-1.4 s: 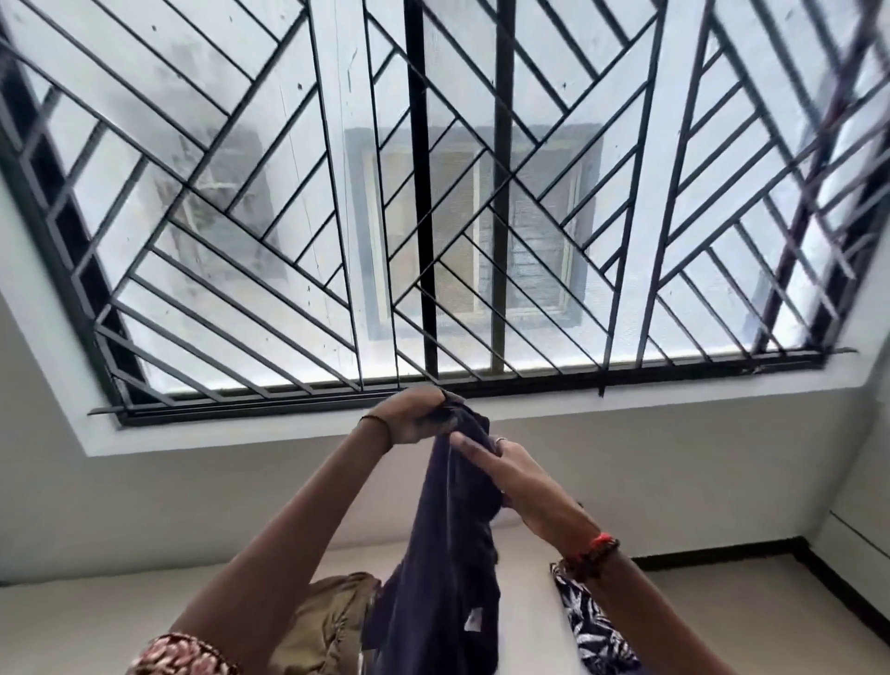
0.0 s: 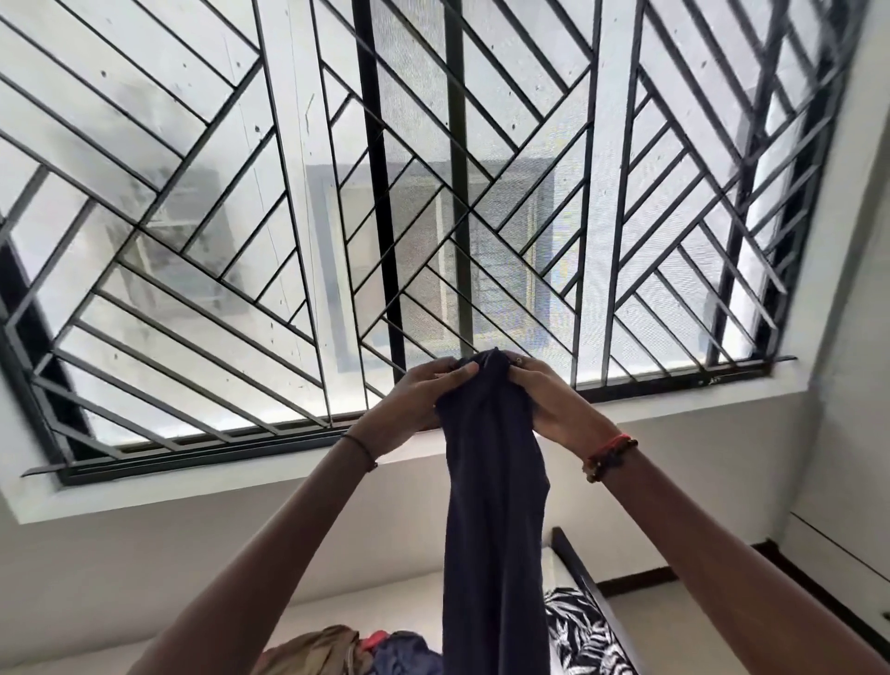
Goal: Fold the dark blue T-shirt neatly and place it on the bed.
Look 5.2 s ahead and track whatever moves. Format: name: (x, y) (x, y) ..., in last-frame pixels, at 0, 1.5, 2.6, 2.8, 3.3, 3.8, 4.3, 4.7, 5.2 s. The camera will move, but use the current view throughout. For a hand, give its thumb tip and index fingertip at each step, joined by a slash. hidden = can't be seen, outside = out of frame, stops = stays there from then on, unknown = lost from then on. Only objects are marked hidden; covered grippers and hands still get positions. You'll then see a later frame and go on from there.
dark blue T-shirt: (494, 515) (491, 522) (438, 496) (442, 497) (476, 545) (440, 544) (444, 545) (469, 518) (465, 515)
left hand: (475, 370)/(481, 380) (379, 363)/(369, 350) (458, 359)/(454, 370) (437, 369)/(432, 370) (450, 397)/(444, 400) (474, 401)/(473, 401) (473, 404)/(459, 418) (452, 378)/(456, 379) (415, 381)/(418, 378)
right hand: (488, 368)/(477, 363) (471, 356)/(471, 356) (492, 379)/(491, 367) (488, 380)/(491, 365) (482, 371)/(482, 368) (477, 397)/(479, 392) (475, 403)/(476, 388) (484, 471)/(499, 496) (558, 453)/(556, 449)

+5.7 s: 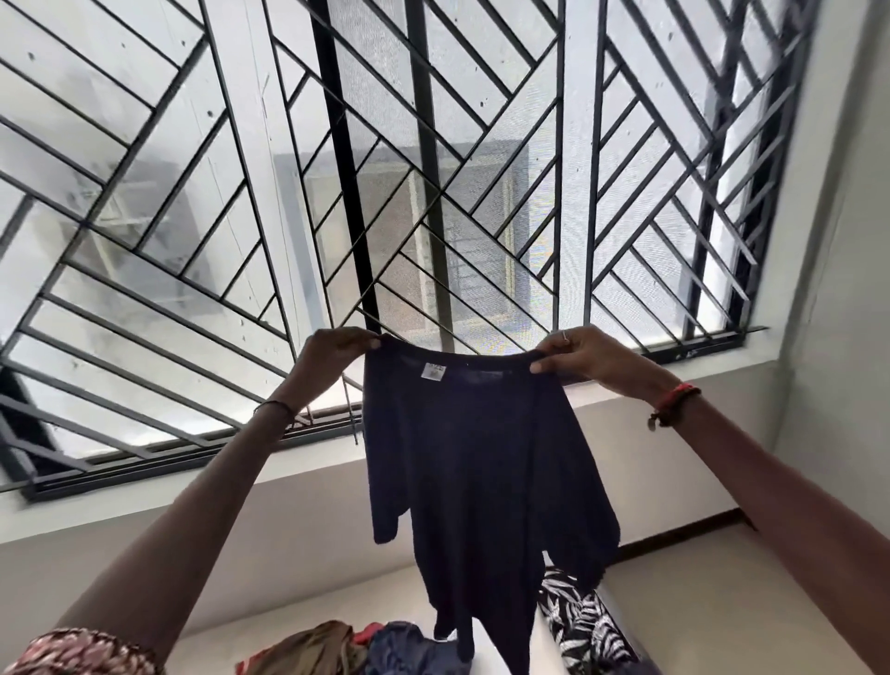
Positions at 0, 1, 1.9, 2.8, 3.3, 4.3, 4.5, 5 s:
dark blue T-shirt: (476, 487) (457, 519) (473, 487) (411, 425) (437, 447) (403, 383) (407, 389) (375, 415)
left hand: (373, 347)/(380, 340) (439, 354)/(444, 361) (444, 346)/(444, 340) (448, 258)/(449, 261) (431, 264)/(446, 272) (391, 199)/(397, 213) (389, 201)/(393, 213) (313, 252)/(319, 254)
right hand: (532, 374)/(535, 365) (467, 356)/(468, 360) (456, 332)/(453, 333) (482, 398)/(480, 375) (463, 399)/(459, 395) (455, 437)/(470, 426) (457, 434)/(460, 429) (510, 384)/(500, 385)

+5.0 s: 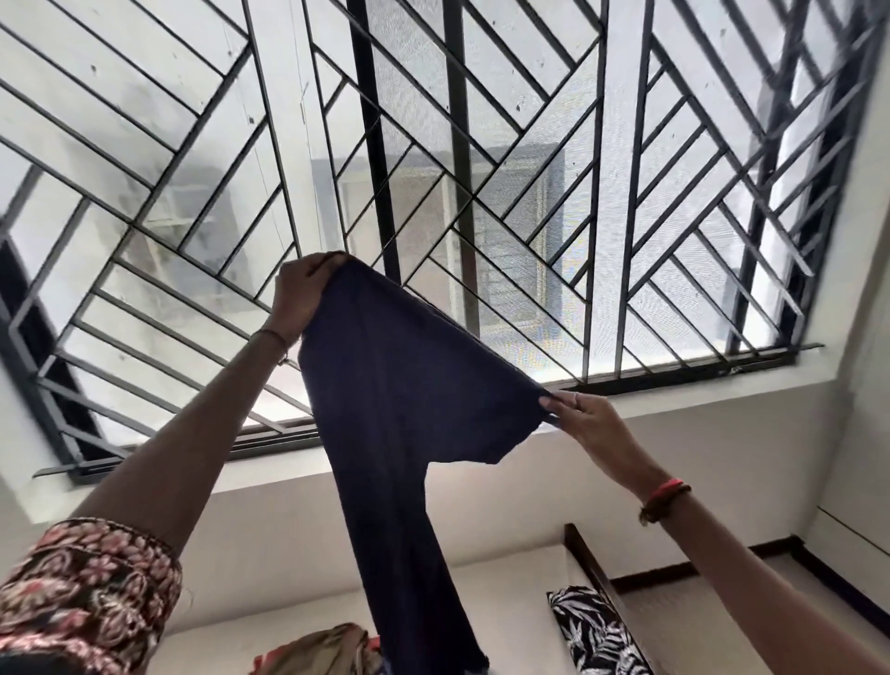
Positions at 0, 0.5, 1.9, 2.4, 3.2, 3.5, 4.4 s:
dark blue T-shirt: (396, 425) (434, 432) (466, 487) (485, 531) (511, 574) outside outside
left hand: (341, 257)/(347, 259) (334, 328)/(337, 327) (418, 367)/(424, 368) (443, 420)/(443, 422) (438, 580)/(446, 571) outside outside
right hand: (537, 400)/(526, 399) (570, 380)/(564, 354) (646, 421)/(648, 415) (613, 468)/(614, 456) (638, 585)/(642, 576) outside outside

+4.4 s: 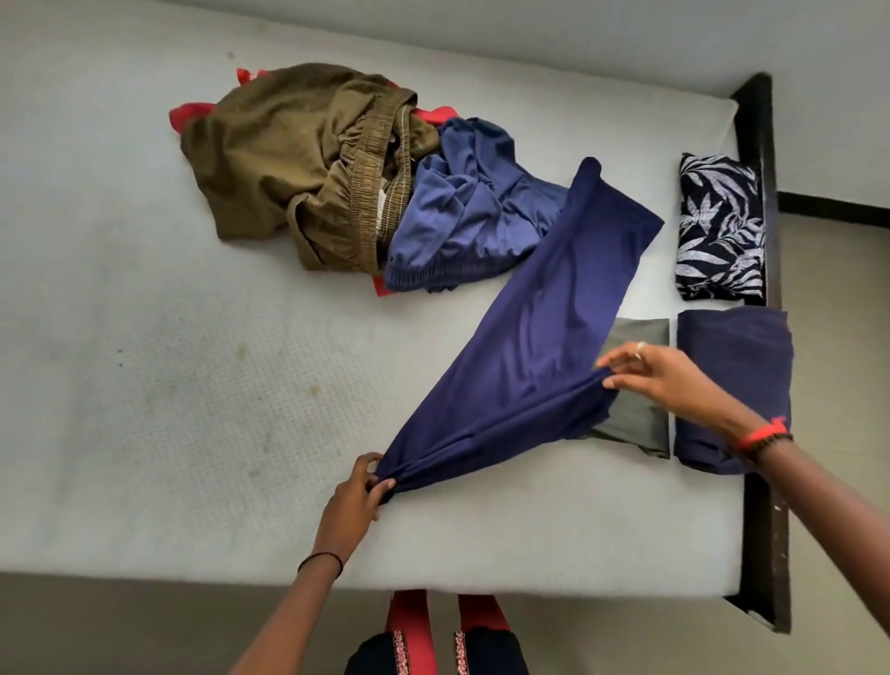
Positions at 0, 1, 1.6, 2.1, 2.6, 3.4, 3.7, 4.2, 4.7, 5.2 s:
dark blue T-shirt: (528, 348) (531, 341) (503, 402) (508, 393) (505, 391) (503, 388) (507, 388) (509, 380) (502, 395) (504, 409)
left hand: (391, 480)/(386, 462) (402, 484)/(393, 490) (401, 456)/(472, 450) (371, 478)/(419, 453) (412, 442)/(418, 447) (422, 400)/(416, 412) (426, 404)/(412, 408) (407, 481)/(457, 446) (416, 513)/(440, 466) (442, 474)/(432, 476)
right hand: (610, 392)/(601, 375) (435, 471)/(427, 419) (419, 599)/(387, 519) (487, 450)/(485, 441) (548, 359)/(548, 361) (555, 280)/(550, 278) (511, 274)/(510, 267) (457, 552)/(468, 474) (479, 550)/(469, 493) (516, 509)/(501, 479)

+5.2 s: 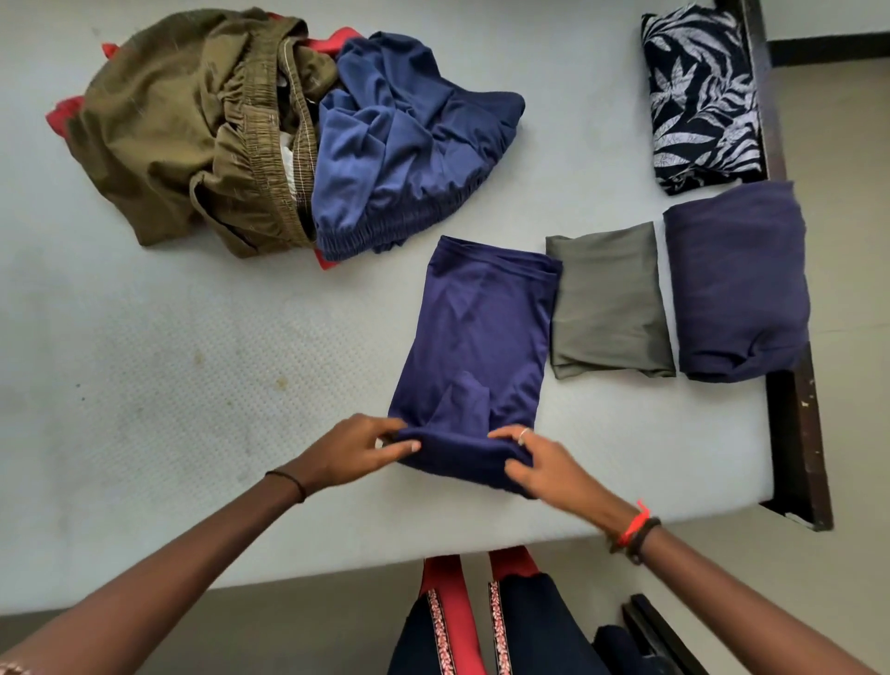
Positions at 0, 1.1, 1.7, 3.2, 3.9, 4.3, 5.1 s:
dark blue T-shirt: (477, 362) (483, 343) (477, 383) (486, 360) (588, 350) (632, 287) (624, 291)
left hand: (416, 445)/(413, 447) (414, 409)/(447, 380) (411, 424)/(426, 423) (468, 356)/(459, 343) (564, 325)/(571, 314) (601, 237)/(603, 247) (590, 355)/(555, 317)
right hand: (508, 463)/(489, 436) (522, 443)/(502, 401) (520, 466)/(494, 436) (485, 339)/(505, 323) (607, 336)/(583, 344) (655, 284)/(634, 290) (653, 349)/(663, 332)

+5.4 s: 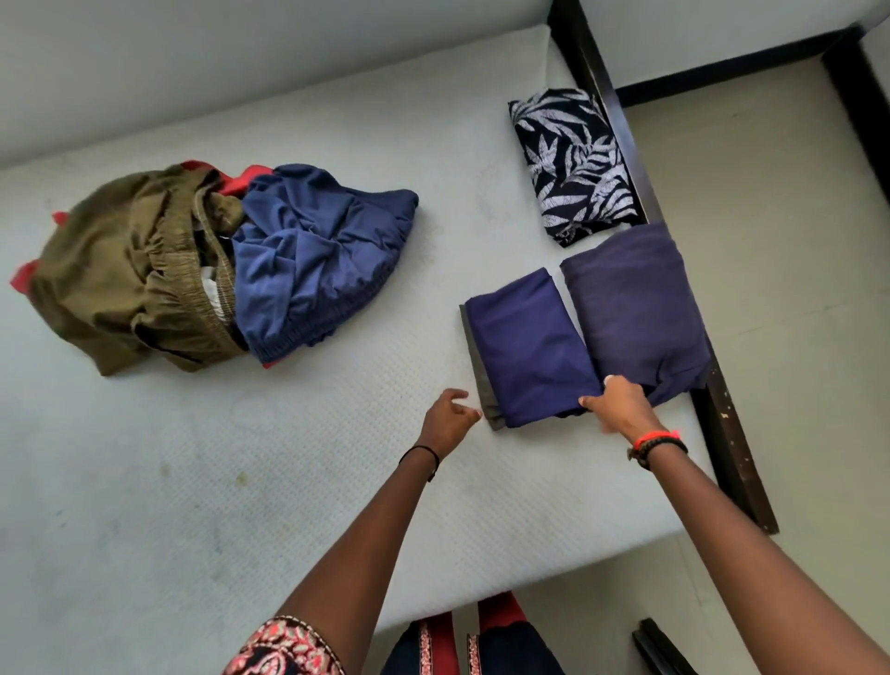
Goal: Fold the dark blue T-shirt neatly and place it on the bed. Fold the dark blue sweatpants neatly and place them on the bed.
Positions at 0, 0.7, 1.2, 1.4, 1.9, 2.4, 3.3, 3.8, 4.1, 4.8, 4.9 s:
dark blue T-shirt: (531, 347) (517, 336) (517, 336) (517, 336) (517, 336) hidden hidden hidden hidden hidden hidden
dark blue sweatpants: (313, 257) (309, 249) (290, 232) (259, 213) outside hidden hidden hidden hidden hidden hidden
left hand: (478, 413)/(466, 396) (282, 349)/(248, 345) (258, 282)/(231, 260) (233, 201)/(239, 194) unknown
right hand: (584, 399)/(597, 400) (366, 308)/(370, 312) (304, 320)/(312, 292) (277, 285)/(297, 224) unknown

